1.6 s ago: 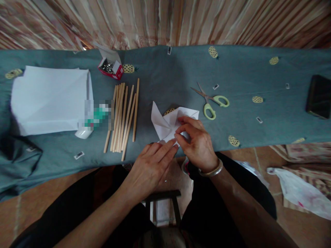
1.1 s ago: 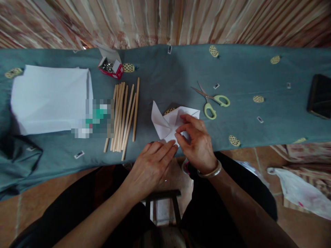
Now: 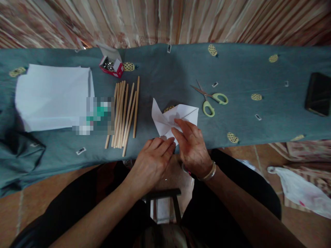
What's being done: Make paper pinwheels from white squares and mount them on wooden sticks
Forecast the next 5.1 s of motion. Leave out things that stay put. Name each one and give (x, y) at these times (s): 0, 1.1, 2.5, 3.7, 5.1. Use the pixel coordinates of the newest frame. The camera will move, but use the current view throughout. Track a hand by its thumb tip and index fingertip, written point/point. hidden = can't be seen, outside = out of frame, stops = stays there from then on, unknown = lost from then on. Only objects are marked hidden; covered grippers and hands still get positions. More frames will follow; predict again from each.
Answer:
left hand: (172, 154)/(175, 144) (171, 154)/(175, 145) (154, 137)/(161, 133) (177, 153)/(180, 149) (169, 155)/(175, 151)
right hand: (178, 139)/(169, 131) (183, 142)/(172, 135) (199, 124)/(199, 112) (186, 133)/(182, 132) (189, 143)/(184, 144)

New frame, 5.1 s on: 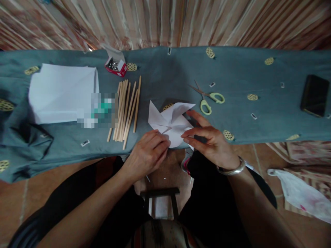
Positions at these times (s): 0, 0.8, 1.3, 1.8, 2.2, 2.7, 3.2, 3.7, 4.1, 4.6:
left hand: (166, 149)/(172, 146) (167, 148)/(170, 143) (167, 149)/(173, 141) (168, 149)/(174, 142) (168, 150)/(173, 142) (168, 150)/(176, 143) (168, 150)/(175, 143) (160, 137)/(164, 129) (160, 131)/(165, 123) (157, 130)/(162, 125)
right hand: (185, 138)/(181, 139) (173, 129)/(172, 132) (172, 129)/(171, 128) (172, 130)/(171, 131) (172, 130)/(170, 129) (172, 131)/(168, 129) stops

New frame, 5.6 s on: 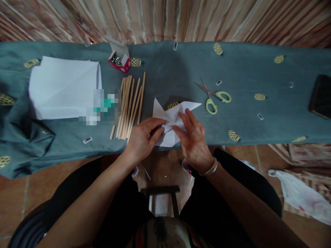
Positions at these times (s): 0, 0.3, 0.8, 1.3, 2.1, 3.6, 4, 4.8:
left hand: (162, 128)/(167, 124) (163, 126)/(168, 125) (163, 127)/(167, 127) (164, 126)/(168, 126) (165, 127)/(169, 127) (169, 124)/(170, 124) stops
right hand: (180, 136)/(167, 125) (182, 135)/(170, 130) (183, 133)/(175, 126) (185, 132)/(180, 126) (181, 134)/(183, 134) (181, 132)/(182, 133) (181, 131)/(183, 134) (181, 132)/(179, 130)

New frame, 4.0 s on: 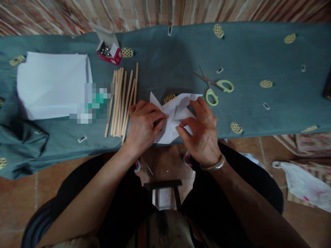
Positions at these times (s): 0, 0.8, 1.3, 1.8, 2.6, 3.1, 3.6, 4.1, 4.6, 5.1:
left hand: (165, 118)/(167, 119) (166, 118)/(168, 119) (167, 118)/(168, 119) (168, 118)/(169, 119) (167, 117)/(169, 119) (152, 116)/(151, 105) (162, 126)/(145, 98) (173, 126)/(151, 95) (174, 120)/(155, 90) (171, 121)/(157, 90)
right hand: (178, 126)/(181, 129) (178, 127)/(177, 125) (178, 127)/(179, 128) (178, 126)/(178, 126) (178, 127)/(174, 126) (177, 127)/(172, 125) (178, 133)/(172, 125) (180, 133)/(172, 125) (180, 137)/(173, 125) (179, 129)/(172, 122)

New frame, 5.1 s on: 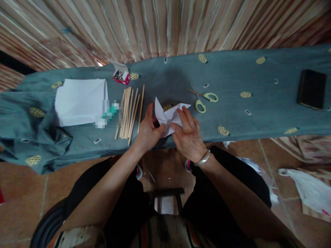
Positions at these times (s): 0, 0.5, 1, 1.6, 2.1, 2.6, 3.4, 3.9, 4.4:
left hand: (168, 125)/(156, 102) (169, 122)/(163, 106) (171, 121)/(167, 114) (168, 120)/(163, 113) (164, 120)/(160, 113) (165, 125)/(161, 119) (165, 126)/(162, 119) (165, 127)/(162, 122) (165, 127)/(164, 123)
right hand: (175, 132)/(169, 127) (177, 131)/(171, 123) (175, 132)/(168, 120) (163, 140)/(165, 122) (181, 123)/(184, 105) (167, 127)/(175, 127) (167, 128)/(169, 125) stops

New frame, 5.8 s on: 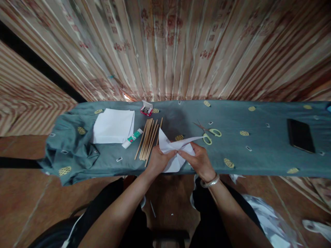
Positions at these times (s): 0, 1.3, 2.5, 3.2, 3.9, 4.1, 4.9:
white paper pinwheel: (176, 150) (160, 138) (99, 121) (102, 122) (113, 125) (125, 128) (151, 129)
small metal thumbtack: hidden hidden hidden hidden (152, 122) (166, 135) (176, 139)
left hand: (180, 151)/(177, 145) (159, 139)/(157, 134) (99, 121)/(95, 118) (102, 123)/(98, 118) (113, 126)/(110, 122) (125, 129)/(123, 127) (151, 128)/(148, 127)
right hand: (178, 151)/(178, 147) (167, 140)/(173, 130) (150, 114)/(146, 113) (146, 113)/(146, 112) (152, 119)/(154, 121) (165, 133)/(167, 135) (179, 142)/(175, 141)

